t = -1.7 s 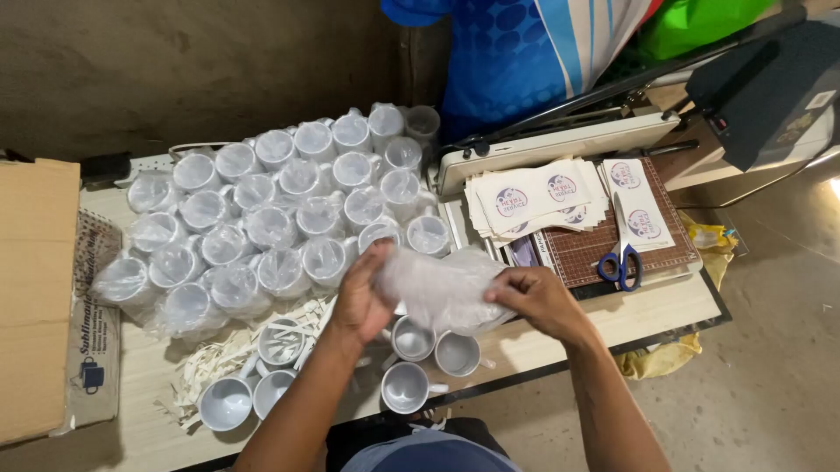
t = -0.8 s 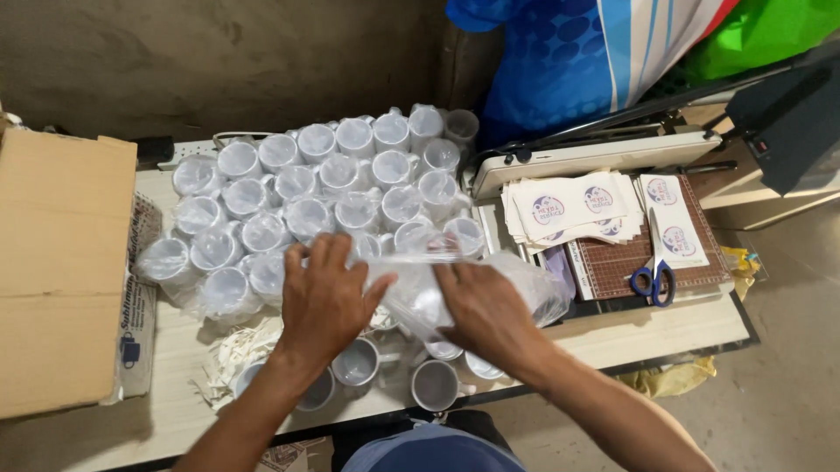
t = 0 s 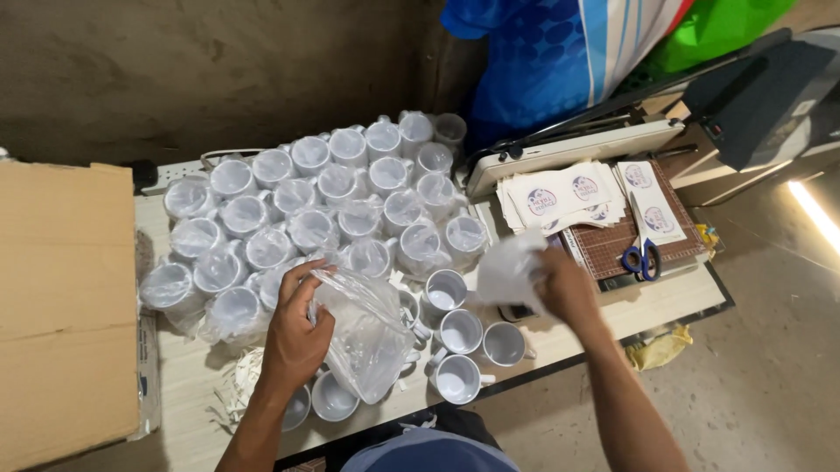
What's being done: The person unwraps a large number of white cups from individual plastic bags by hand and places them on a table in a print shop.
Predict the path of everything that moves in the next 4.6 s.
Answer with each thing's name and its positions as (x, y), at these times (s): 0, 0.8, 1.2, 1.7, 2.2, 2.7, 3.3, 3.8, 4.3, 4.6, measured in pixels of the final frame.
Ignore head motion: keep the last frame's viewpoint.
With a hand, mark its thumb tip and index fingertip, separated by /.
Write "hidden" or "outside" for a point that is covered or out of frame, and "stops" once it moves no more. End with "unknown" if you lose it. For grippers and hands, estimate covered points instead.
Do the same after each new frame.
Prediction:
bundle of clear plastic bags: (509, 271) (405, 179) stops
clear plastic bag: (364, 330) (380, 306) (402, 269) (394, 274) (397, 278) (363, 266) (352, 266) (402, 252) (372, 263) (397, 253)
white mug: (445, 292) (445, 292) (445, 292) (445, 290) (487, 269) (406, 300) (424, 288) (407, 252) (375, 262) (384, 246)
left hand: (323, 311)/(335, 270) (352, 312)/(335, 260) (355, 311)/(361, 276) (353, 315)/(348, 269) (355, 320)/(353, 266) (371, 316)/(392, 275) (399, 325)/(430, 302) (401, 328)/(409, 300) (459, 337)/(460, 302) (426, 333)/(446, 310)
right hand: (534, 271)/(527, 255) (434, 259)/(437, 232) (445, 265)/(447, 239) (433, 306)/(454, 263) (515, 287)/(519, 237) (408, 337)/(423, 279) (418, 335)/(399, 331) (400, 307)/(426, 265) (412, 308)/(398, 285) (401, 303)/(398, 289)

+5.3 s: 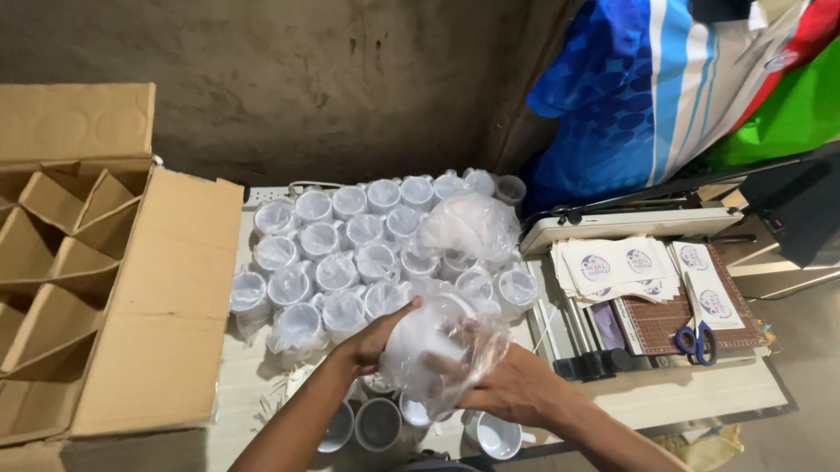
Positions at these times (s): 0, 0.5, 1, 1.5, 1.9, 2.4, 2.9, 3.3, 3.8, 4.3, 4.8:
clear plastic bag: (444, 351) (412, 325) (398, 321) (403, 322) (400, 295) (390, 293) (381, 328) (389, 340) (414, 343) (515, 334) (499, 337)
white mug: (427, 341) (417, 333) (406, 331) (397, 345) (391, 321) (384, 319) (389, 339) (392, 345) (416, 347) (518, 333) (504, 334)
left hand: (413, 295)/(438, 316) (407, 308)/(447, 320) (367, 306)/(415, 307) (356, 305)/(399, 302) (357, 302)/(398, 298) (353, 309)/(392, 304) (358, 316)/(396, 312) (370, 321)/(402, 329) (388, 318)/(411, 323) (421, 351)/(432, 348) (403, 364)/(412, 359)
right hand: (461, 381)/(424, 402) (455, 387)/(441, 356) (464, 338)/(459, 332) (458, 291)/(452, 274) (397, 347)/(397, 336) (397, 317)/(393, 303) (385, 318)/(381, 286) (379, 354)/(396, 340) (420, 387)/(413, 319) (513, 331)/(536, 306) (489, 334)/(516, 310)

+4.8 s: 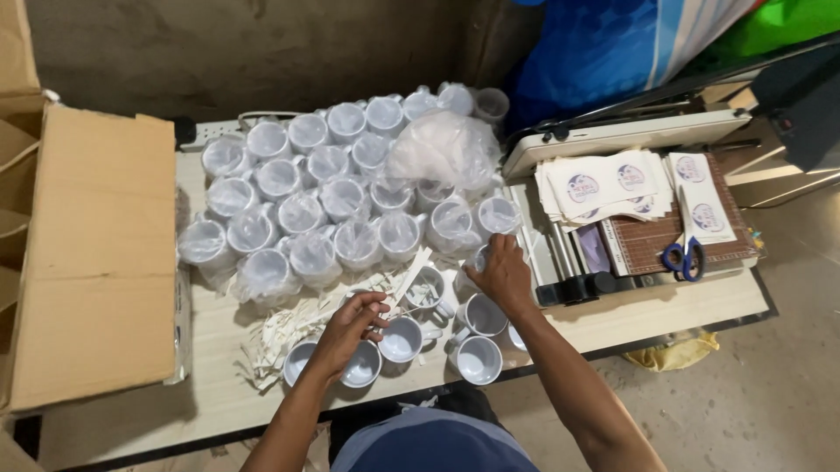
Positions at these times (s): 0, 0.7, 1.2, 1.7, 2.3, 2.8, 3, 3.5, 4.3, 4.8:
bundle of clear plastic bags: (444, 152) (444, 152) (444, 152) (444, 152) (444, 152) (444, 152) (444, 152) (441, 150) (433, 134) (439, 158)
clear plastic bag: (475, 271) (492, 270) stops
white mug: (423, 288) (423, 288) (401, 286) (361, 278) (416, 256) (417, 281) (427, 284) (433, 287) (423, 291) (423, 291)
clear plastic bag: hidden hidden hidden hidden hidden hidden hidden hidden (464, 153) (409, 223)
white paper strips: (411, 278) (404, 281) hidden hidden (375, 314) stops
left hand: (374, 306)/(385, 300) (391, 311)/(388, 292) (357, 290)/(372, 290) (344, 294)/(359, 286) (388, 297)/(365, 241) (422, 310)/(408, 255) (432, 310)/(416, 258) (430, 314)/(421, 264) (451, 170)/(429, 147) (380, 185)/(370, 189)
right hand: (465, 269)/(493, 243) (422, 292)/(431, 284) (416, 336)/(419, 326) (392, 313)/(392, 316) (450, 260)/(458, 268) (456, 263)/(455, 269) (477, 175)/(482, 182) (465, 149)/(473, 153) (499, 166)/(498, 164) (441, 236)/(453, 230)

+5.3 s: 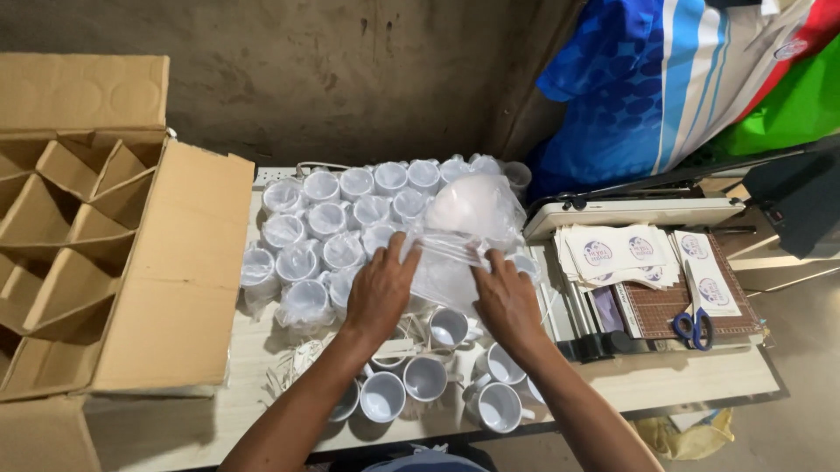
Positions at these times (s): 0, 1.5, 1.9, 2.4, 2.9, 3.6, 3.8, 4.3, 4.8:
white mug: (448, 329) (445, 285) (423, 279) (464, 249) (449, 279) (411, 296) (410, 290) (412, 302) (406, 295)
clear plastic bag: (446, 271) (417, 293) (412, 276) (454, 259) (459, 288) (432, 284) (424, 277) (409, 300) (419, 282)
left hand: (393, 274)/(415, 246) (399, 307)/(412, 253) (455, 325)/(473, 309) (430, 337)/(451, 318) (399, 241)/(427, 235) (370, 264)/(410, 267) (371, 269)/(407, 271) (370, 272)/(410, 270) (371, 272)/(416, 273)
right hand: (486, 301)/(477, 249) (449, 316)/(480, 268) (422, 328)/(446, 280) (511, 258)/(460, 241) (479, 281)/(462, 254) (438, 320)/(439, 288) (440, 301)/(436, 291) (421, 275)/(413, 258) (480, 244)/(482, 233)

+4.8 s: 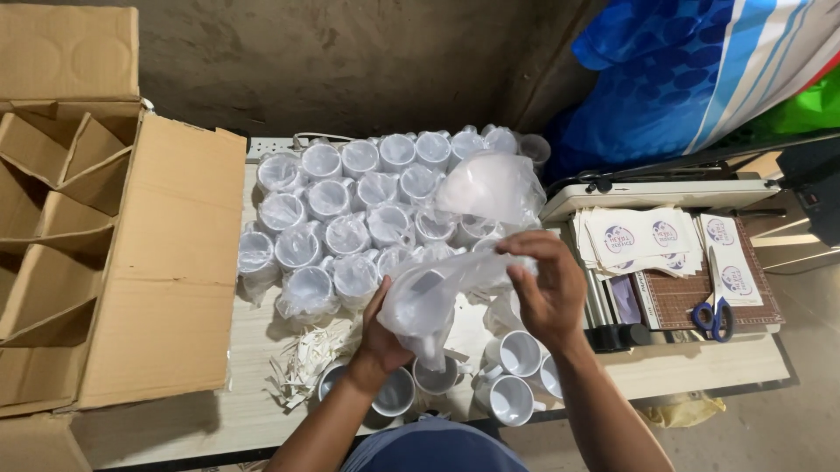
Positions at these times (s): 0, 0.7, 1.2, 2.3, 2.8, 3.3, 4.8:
white mug: (419, 303) (425, 309) (432, 304) (427, 305) (419, 303) (424, 335) (434, 301)
clear plastic bag: (436, 296) (451, 316) (462, 318) (429, 310) (423, 298) (429, 329) (436, 297)
left hand: (380, 278)/(429, 276) (383, 281)/(426, 280) (387, 279)/(434, 278) (389, 288)/(431, 282) (393, 291)/(431, 290) (402, 294)/(436, 301) (410, 303)/(424, 287)
right hand: (510, 267)/(512, 252) (439, 331)/(436, 311) (439, 343)/(434, 321) (438, 313)/(438, 281) (448, 331)/(451, 257) (439, 320)/(450, 314) (446, 316)/(462, 284)

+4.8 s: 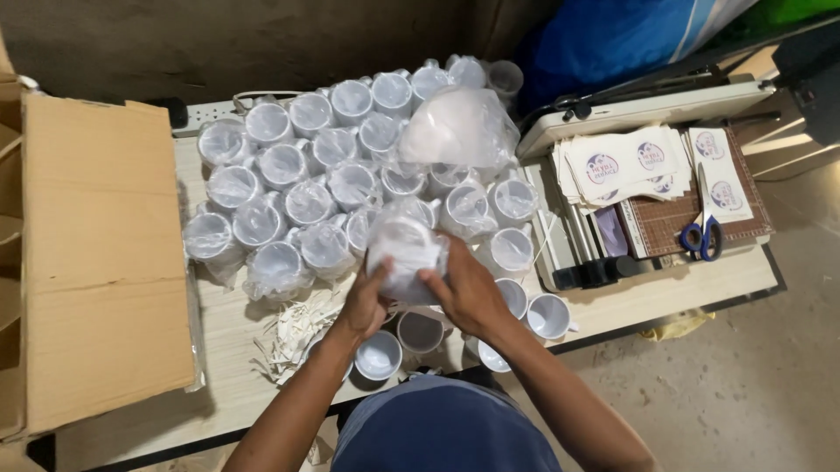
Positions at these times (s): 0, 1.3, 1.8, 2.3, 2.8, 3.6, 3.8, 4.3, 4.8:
white mug: (404, 256) (441, 264) (449, 264) (449, 264) (449, 264) (449, 264) (449, 264) (449, 264) hidden
clear plastic bag: (404, 252) (438, 268) (446, 262) (446, 262) (446, 262) (446, 262) (446, 262) (446, 262) hidden
white mug: hidden (380, 308) (380, 308) (374, 302) (376, 296) (413, 290) (410, 299) (425, 299) (468, 238)
left hand: (381, 260)/(398, 240) (396, 334)/(392, 308) (346, 311)/(329, 283) (384, 334)/(369, 272) (345, 296)/(375, 279) (358, 297)/(357, 283) (368, 304)/(373, 283) (444, 330)/(416, 261) (440, 287)/(427, 245)
right hand: (420, 270)/(437, 233) (433, 273)/(450, 236) (406, 315)/(412, 309) (389, 299)/(394, 295) (379, 333)/(389, 258) (412, 324)/(416, 258) (420, 322)/(443, 268) (429, 336)/(439, 272) (453, 266)/(480, 212)

